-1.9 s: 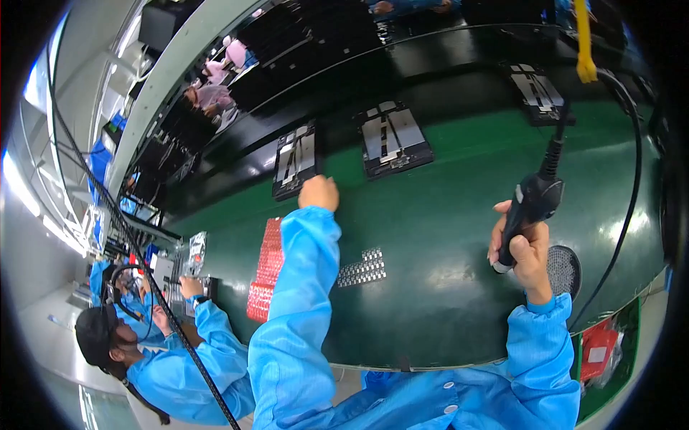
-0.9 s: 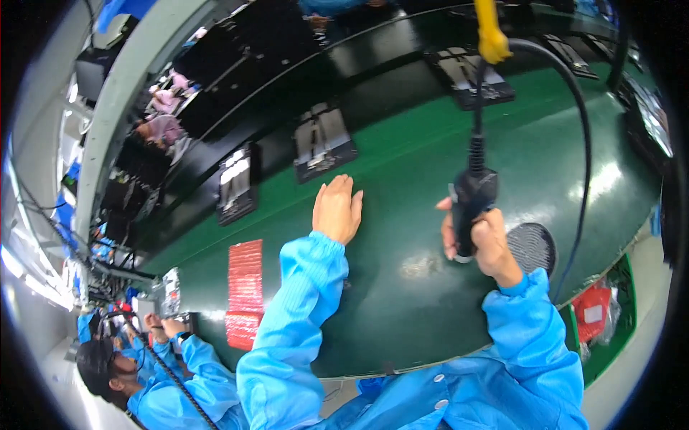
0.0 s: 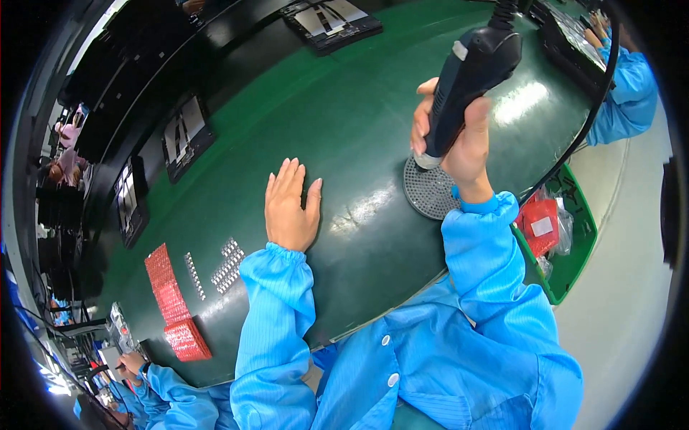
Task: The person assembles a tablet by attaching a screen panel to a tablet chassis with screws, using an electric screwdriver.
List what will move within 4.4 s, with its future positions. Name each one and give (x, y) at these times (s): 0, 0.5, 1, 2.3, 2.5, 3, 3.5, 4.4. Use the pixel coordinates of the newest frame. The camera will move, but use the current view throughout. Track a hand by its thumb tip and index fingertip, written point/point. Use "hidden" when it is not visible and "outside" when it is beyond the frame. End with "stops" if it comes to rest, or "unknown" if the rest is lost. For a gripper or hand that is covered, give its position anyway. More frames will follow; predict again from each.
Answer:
black electric screwdriver: (465, 91) (450, 89) (414, 105) (408, 110) (432, 91) (472, 86) (303, 112) (248, 127)
black tablet chassis with silver panel: (328, 21) (328, 21) (328, 21) (310, 126) (322, 178) (339, 211) stops
left hand: (316, 182)/(301, 166) (315, 184)/(301, 167) (316, 187)/(301, 167) (298, 210)/(299, 172) (333, 265)/(332, 235) (297, 274)/(300, 259) (274, 239)/(272, 232) (291, 209)/(287, 209)
right hand: (492, 101)/(418, 87) (473, 102)/(408, 90) (374, 158)/(384, 115) (385, 149)/(395, 129) (386, 141)/(395, 115) (399, 127)/(409, 90) (258, 185)/(256, 145) (225, 202)/(219, 165)

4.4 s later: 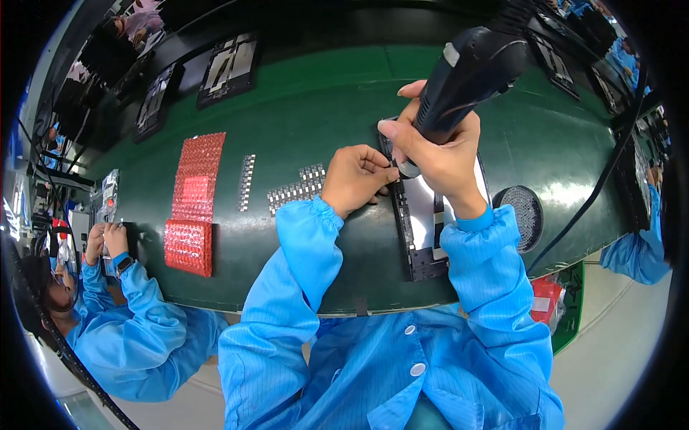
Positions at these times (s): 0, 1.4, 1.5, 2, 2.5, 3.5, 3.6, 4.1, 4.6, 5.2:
black electric screwdriver: (461, 88) (493, 100) (536, 109) (593, 188) (575, 178) (456, 68) (445, 72) (450, 78) (453, 78) (560, 151)
black tablet chassis with silver panel: (431, 202) (431, 202) (431, 202) (431, 202) (431, 202) (431, 202) (431, 202) (431, 202) (431, 202) (446, 188)
left hand: (395, 173)/(388, 170) (324, 179)/(310, 162) (315, 189)/(300, 172) (320, 179)/(313, 173) (352, 189)/(346, 187) (365, 177)/(362, 170) (365, 176)/(364, 171) (357, 175)/(363, 166) (356, 175)/(365, 168) (442, 285)/(455, 255)
right hand: (386, 127)/(401, 93) (409, 129)/(430, 95) (452, 130)/(474, 93) (546, 179)/(559, 165) (524, 180)/(540, 163) (379, 115)/(395, 81) (375, 113)/(391, 84) (375, 119)/(390, 94) (377, 120)/(389, 92) (520, 143)/(537, 117)

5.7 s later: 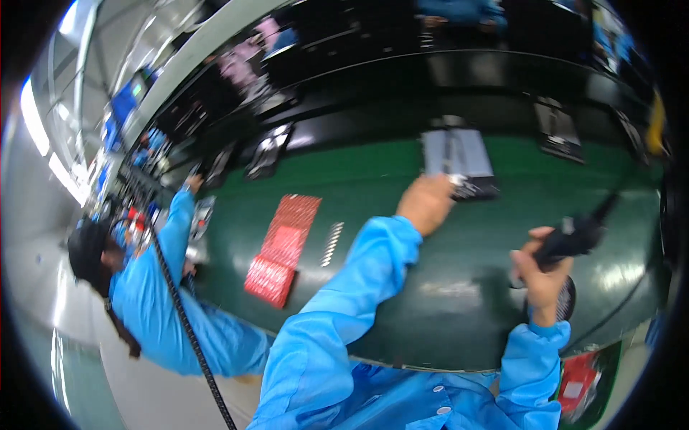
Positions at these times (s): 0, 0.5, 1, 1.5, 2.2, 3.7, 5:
black electric screwdriver: (560, 245) (498, 243) (465, 247) (477, 236) (616, 233) (620, 263) (501, 195)
black tablet chassis with silver panel: (458, 161) (407, 136) (357, 133) stops
black tablet chassis with silver panel: (558, 129) (558, 129) (558, 129) (550, 126) (482, 267) (487, 279) (487, 279)
left hand: (449, 204)/(450, 190) (416, 172)/(417, 155) (517, 162)/(533, 147) (507, 133)/(513, 122) (432, 329)/(449, 306) (437, 273)/(433, 264) (456, 254)/(454, 256)
right hand: (516, 253)/(535, 229) (484, 261)/(493, 244) (468, 272)/(479, 239) (480, 261)/(488, 237) (566, 248)/(581, 228) (575, 259)/(596, 234) (449, 218)/(462, 196)

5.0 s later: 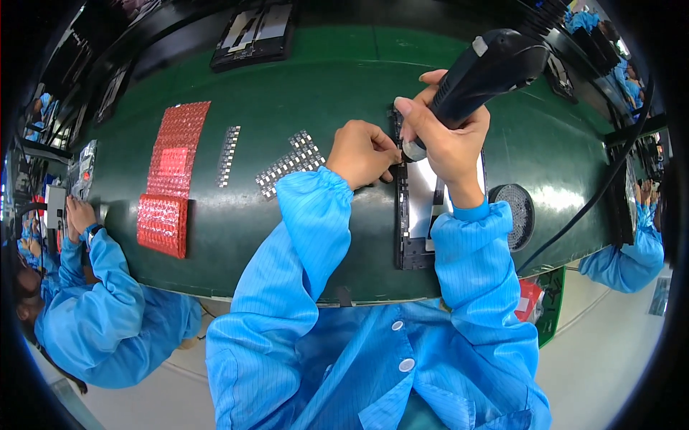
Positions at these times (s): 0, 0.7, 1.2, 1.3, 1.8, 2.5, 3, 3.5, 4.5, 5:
black electric screwdriver: (477, 84) (519, 103) (597, 204) (593, 201) (582, 194) (593, 174) (479, 64) (473, 67) (479, 71) (571, 128)
left hand: (395, 156)/(392, 158) (390, 155)/(384, 152) (306, 153)/(292, 139) (305, 153)/(295, 139) (309, 151)/(302, 139) (333, 159)/(325, 147) (358, 155)/(355, 150) (339, 133)/(339, 125) (338, 140)/(346, 128) (423, 263)/(432, 237)
right hand: (401, 105)/(419, 79) (434, 112)/(457, 83) (555, 187)/(572, 172) (550, 186)/(567, 170) (539, 181)/(555, 167) (548, 160)/(568, 130) (402, 85)/(420, 59) (398, 88)/(416, 65) (411, 89)/(426, 64) (588, 133)/(543, 92)

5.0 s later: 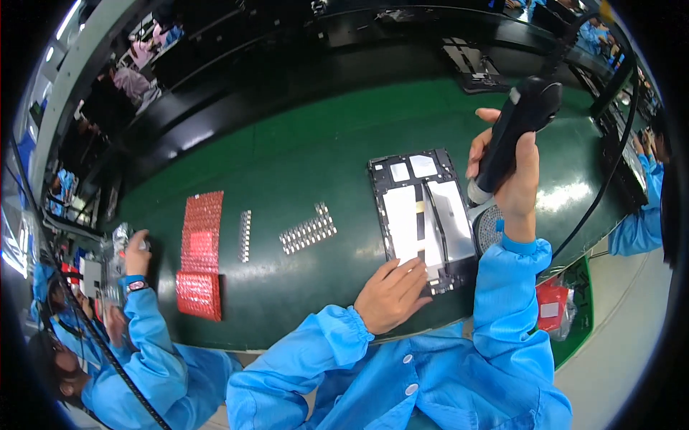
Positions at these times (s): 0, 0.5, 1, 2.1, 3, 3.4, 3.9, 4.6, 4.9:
black electric screwdriver: (515, 134) (456, 172) (402, 178) (418, 175) (513, 147) (566, 166) (551, 165) (544, 166) (566, 189)
black tablet chassis with silver panel: (423, 220) (341, 99) (278, 105) stops
black tablet chassis with silver panel: (474, 64) (474, 64) (474, 64) (434, 80) (422, 237) (419, 240) (422, 234) (416, 237) (416, 237)
left hand: (424, 297)/(424, 273) (334, 139)/(329, 126) (366, 126)/(365, 100) (381, 101)/(394, 85) (392, 323)/(410, 296) (398, 259)/(404, 240) (410, 254)/(417, 245) (370, 251)/(365, 247) (355, 246)/(353, 242)
right hand: (529, 132)/(481, 112) (460, 178)/(439, 188) (415, 201)/(397, 194) (430, 189)/(407, 193) (526, 148)/(485, 152) (588, 174)/(538, 151) (570, 170)/(525, 152) (560, 172)/(519, 152) (603, 218)/(539, 159)

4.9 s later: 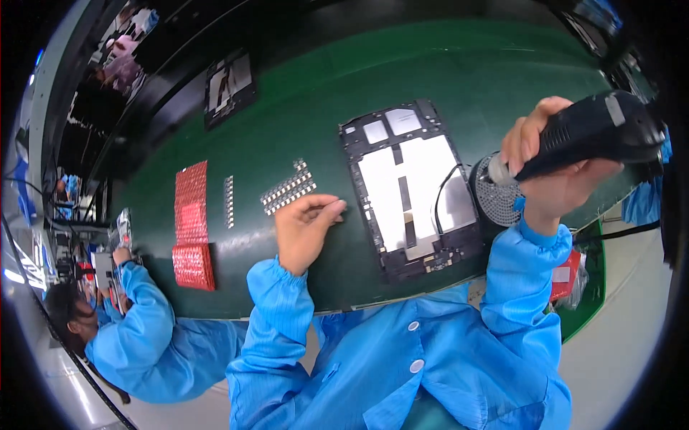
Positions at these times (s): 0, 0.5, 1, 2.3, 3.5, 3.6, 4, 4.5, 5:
black electric screwdriver: (576, 134) (455, 101) (357, 90) (574, 117) (559, 139) (562, 139) (574, 137) (365, 66) (363, 68)
left hand: (337, 204)/(335, 199) (361, 174)/(358, 173) (363, 175)/(359, 169) (301, 181)/(287, 168) (308, 169)/(303, 168) (309, 168)/(304, 168) (337, 182)/(333, 177) (330, 172)/(327, 166) (332, 170)/(331, 165)
right hand: (624, 176)/(538, 94) (543, 137)/(374, 88) (387, 93)/(321, 99) (509, 116)/(527, 96) (500, 143)/(514, 128) (500, 145)/(515, 129) (510, 139)/(525, 119) (305, 124)/(313, 95) (310, 113)/(321, 96)

